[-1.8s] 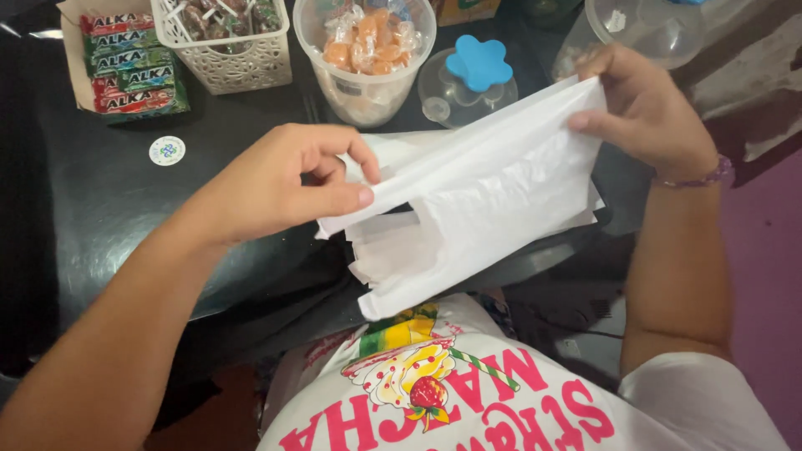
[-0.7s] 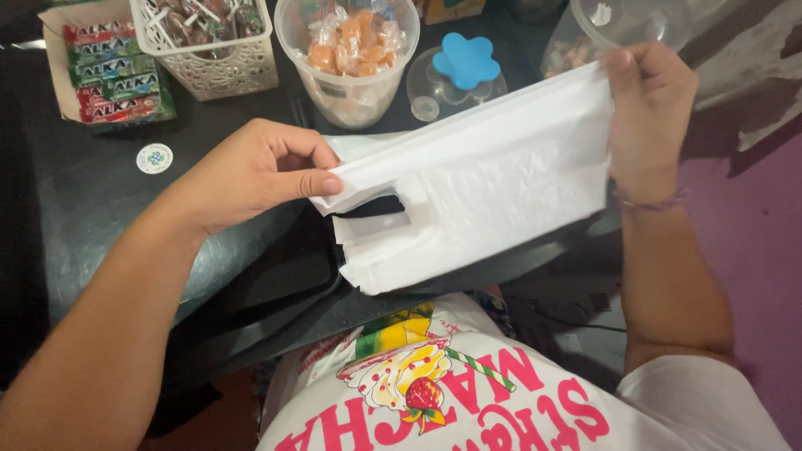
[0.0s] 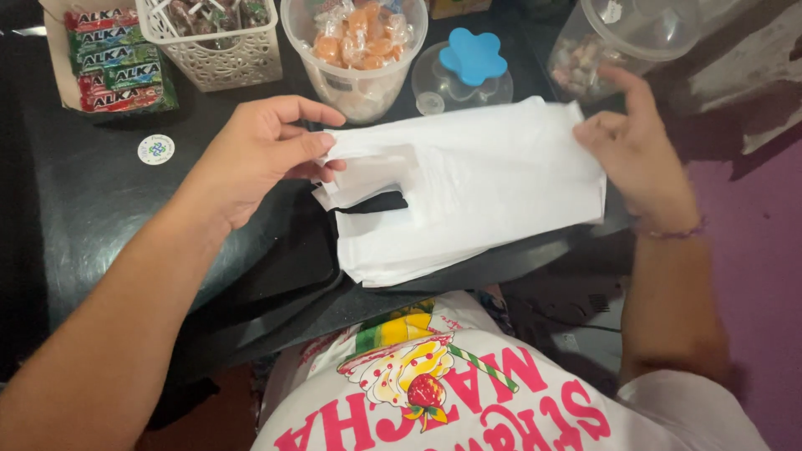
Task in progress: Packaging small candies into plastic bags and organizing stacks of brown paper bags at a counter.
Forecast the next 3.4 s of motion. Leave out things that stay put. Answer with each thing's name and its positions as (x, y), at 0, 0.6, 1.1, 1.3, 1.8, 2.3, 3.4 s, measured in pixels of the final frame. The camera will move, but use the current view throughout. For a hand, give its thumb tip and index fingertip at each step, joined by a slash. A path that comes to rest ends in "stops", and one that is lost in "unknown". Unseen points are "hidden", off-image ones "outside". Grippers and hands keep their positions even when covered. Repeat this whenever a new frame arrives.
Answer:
white plastic bag: (470, 182) (420, 166) stops
left hand: (331, 142)/(340, 127) (371, 164)/(385, 127) (524, 214)/(522, 152) (522, 210)/(514, 153) (527, 210)/(521, 152) (524, 210)/(511, 144) (360, 174)/(408, 124)
right hand: (577, 129)/(599, 73) (608, 105)/(618, 70) (510, 208)/(488, 130) (516, 199)/(502, 125) (577, 175)/(575, 158) (502, 211)/(489, 130) (509, 167)/(513, 62)

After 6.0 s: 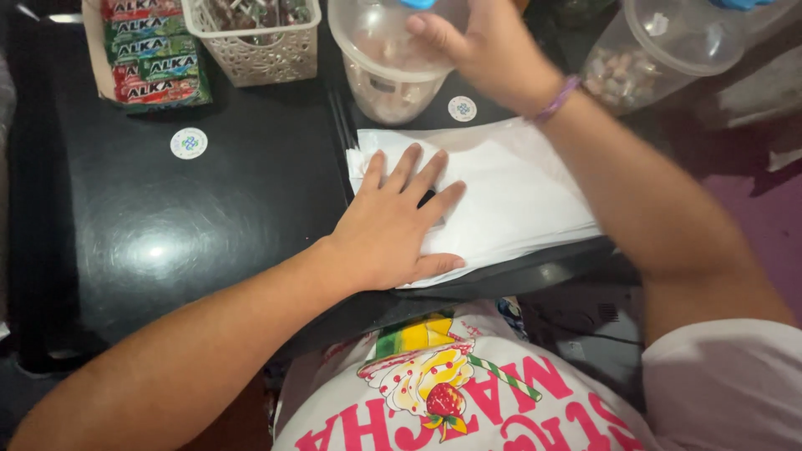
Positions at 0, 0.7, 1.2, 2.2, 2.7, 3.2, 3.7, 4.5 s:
stack of white plastic bags: (489, 200) (489, 200) (489, 200) (490, 207) (511, 139) (531, 140) (527, 126) (537, 153)
clear lid with blue flower knob: hidden (559, 15) (782, 118) (774, 123) stops
clear jar of orange candies: (395, 73) (527, 60) (728, 150) (719, 148) stops
left hand: (461, 264)/(460, 184) (460, 264)/(464, 185) (465, 259)/(468, 183) (394, 183)/(408, 149) (427, 28)/outside (498, 182)/(469, 128) (513, 193)/(507, 138) (494, 82)/(470, 54)

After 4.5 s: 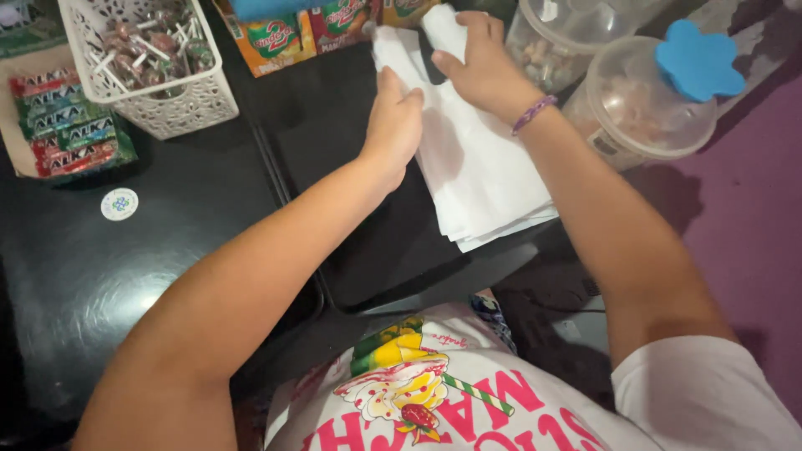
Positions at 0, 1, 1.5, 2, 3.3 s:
stack of white plastic bags: (470, 150) (342, 199) stops
clear printed plastic wrapper: hidden outside outside outside (326, 173)
stack of brown paper bags: hidden outside outside (30, 266) (328, 166)
right hand: (439, 56)/(460, 22) (336, 260)/(287, 196) (325, 256)/(278, 185) (391, 113)/(315, 100) (578, 119)/(573, 97)

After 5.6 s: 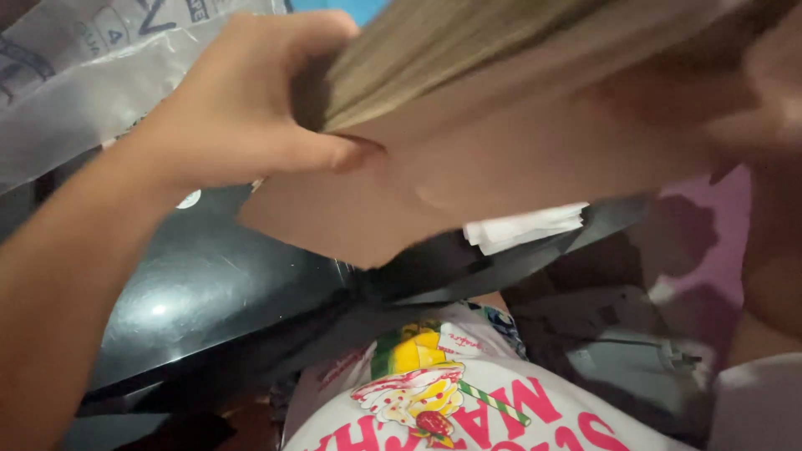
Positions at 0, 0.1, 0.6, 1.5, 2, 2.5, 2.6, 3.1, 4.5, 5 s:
stack of brown paper bags: (476, 125) (445, 119) (318, 224) (259, 241) (248, 253) (266, 263) (265, 254) (259, 245) stops
brown paper bag: hidden hidden hidden hidden (230, 255) (389, 197) (435, 154) (381, 174) (406, 267) (406, 267)
brown paper bag: hidden hidden hidden hidden hidden hidden hidden hidden (477, 152) (391, 169)
left hand: (365, 157)/(360, 96) (359, 138)/(353, 70) (236, 242)/(248, 223) (209, 298)/(144, 262) (289, 370)/(277, 339) (287, 371)/(283, 344) (291, 374)/(290, 346) (298, 358)/(306, 333) (294, 360)/(287, 346) (298, 353)/(306, 334)
right hand: (755, 167)/outside (669, 189)/(715, 138) (352, 253)/(345, 189) (321, 246)/(309, 190) (330, 322)/(306, 308) (513, 242)/(522, 237) (560, 214)/(584, 212) (438, 247)/(445, 213) (599, 185)/(599, 163) (467, 230)/(474, 193)

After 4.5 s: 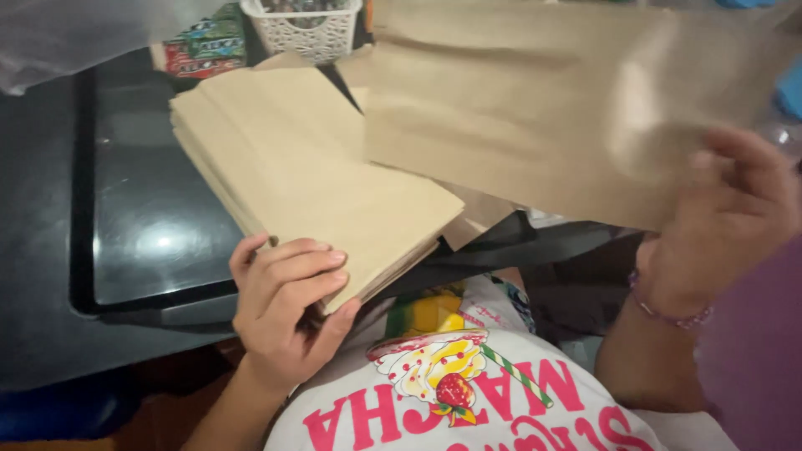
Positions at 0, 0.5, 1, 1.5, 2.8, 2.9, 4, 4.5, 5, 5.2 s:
stack of brown paper bags: (307, 182) (319, 173) (309, 175) (296, 190) (216, 164) (218, 156) (233, 157) stops
brown paper bag: (558, 113) (453, 120) (445, 129) (445, 129) (445, 129) (445, 129) (445, 129) (445, 129) hidden hidden
brown paper bag: hidden hidden hidden hidden (219, 136) (229, 120) (509, 88) (463, 134) (429, 127) (429, 127)
brown paper bag: hidden hidden hidden hidden hidden hidden (270, 133) (270, 133) (230, 121) (226, 120)
left hand: (350, 297)/(342, 282) (355, 290)/(362, 273) (355, 300)/(360, 285) (358, 312)/(364, 299) (338, 253)/(320, 169) (328, 251)/(322, 154) (240, 141)/(227, 79) (299, 238)/(320, 120) (327, 221)/(340, 139) (310, 185)/(340, 150)
right hand: (687, 167)/(697, 143) (522, 198)/(538, 159) (438, 283)/(418, 211) (422, 255)/(401, 228) (370, 182)/(341, 176) (359, 194)/(346, 192) (612, 142)/(645, 113) (551, 191)/(544, 164) (440, 219)/(445, 167) (379, 207)/(378, 155)

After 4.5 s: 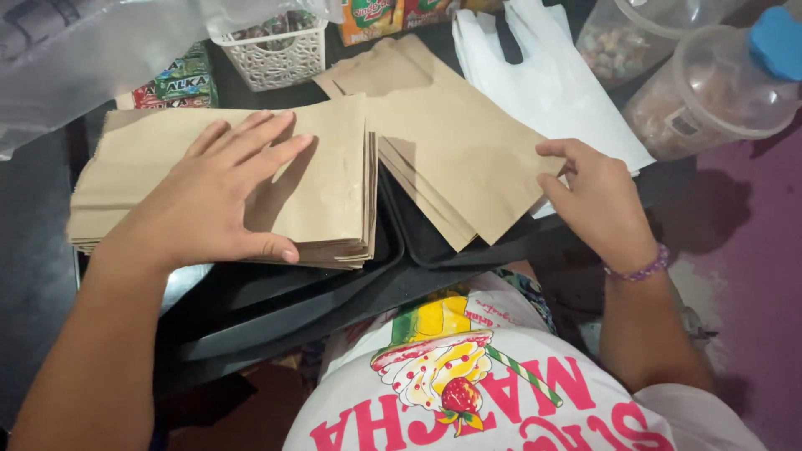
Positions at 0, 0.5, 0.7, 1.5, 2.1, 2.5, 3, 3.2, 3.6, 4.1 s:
brown paper bag: (451, 132) (414, 131) (414, 131) (414, 131) hidden hidden hidden hidden hidden hidden
brown paper bag: (226, 169) (210, 159) (206, 159) (470, 110) (400, 108) stops
brown paper bag: hidden hidden hidden (226, 152) (225, 146) (221, 155) (207, 155) stops
left hand: (299, 258)/(305, 138) (325, 238)/(327, 155) (303, 205)/(329, 166) (323, 257)/(320, 141) (297, 203)/(313, 178) (318, 216)/(297, 219) (310, 217)/(291, 218) (310, 211)/(288, 216) (318, 227)/(298, 212) (336, 235)/(320, 200)
right hand: (547, 178)/(536, 151) (438, 221)/(435, 169) (374, 219)/(365, 168) (562, 153)/(576, 120) (510, 183)/(526, 140) (384, 234)/(378, 187) (344, 221)/(338, 203) (344, 214)/(340, 201) (339, 205)/(342, 199) (356, 231)/(342, 213)

